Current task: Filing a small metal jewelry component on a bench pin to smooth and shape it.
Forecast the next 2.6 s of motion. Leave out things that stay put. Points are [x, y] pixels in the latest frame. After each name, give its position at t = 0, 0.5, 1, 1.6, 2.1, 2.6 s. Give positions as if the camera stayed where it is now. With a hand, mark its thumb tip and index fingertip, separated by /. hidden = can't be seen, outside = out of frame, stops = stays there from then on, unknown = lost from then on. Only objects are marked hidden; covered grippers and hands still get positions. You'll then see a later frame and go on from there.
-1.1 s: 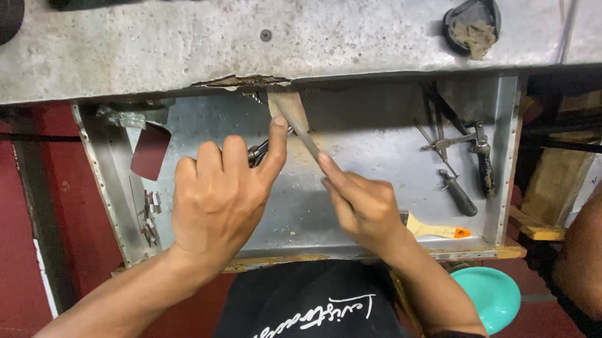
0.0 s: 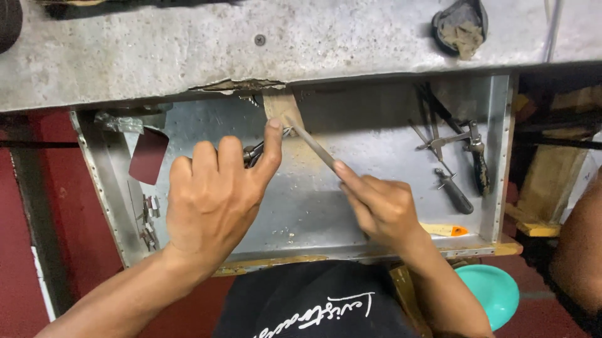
metal hand file: [320, 152] [319, 148] [318, 158] [314, 158] [335, 142] [363, 140]
pliers with small jewelry piece: [256, 152] [256, 149] [262, 152] [262, 150] [271, 168] [280, 186]
left hand: [230, 152]/[279, 115] [257, 166]/[273, 123] [263, 168]/[274, 123] [263, 169]/[270, 125] [255, 166]/[274, 121] [283, 203]/[294, 157]
right hand: [344, 181]/[336, 164] [339, 187]/[337, 158] [324, 194]/[328, 166] [316, 198]/[322, 171] [347, 181]/[342, 166] [338, 182]/[355, 160]

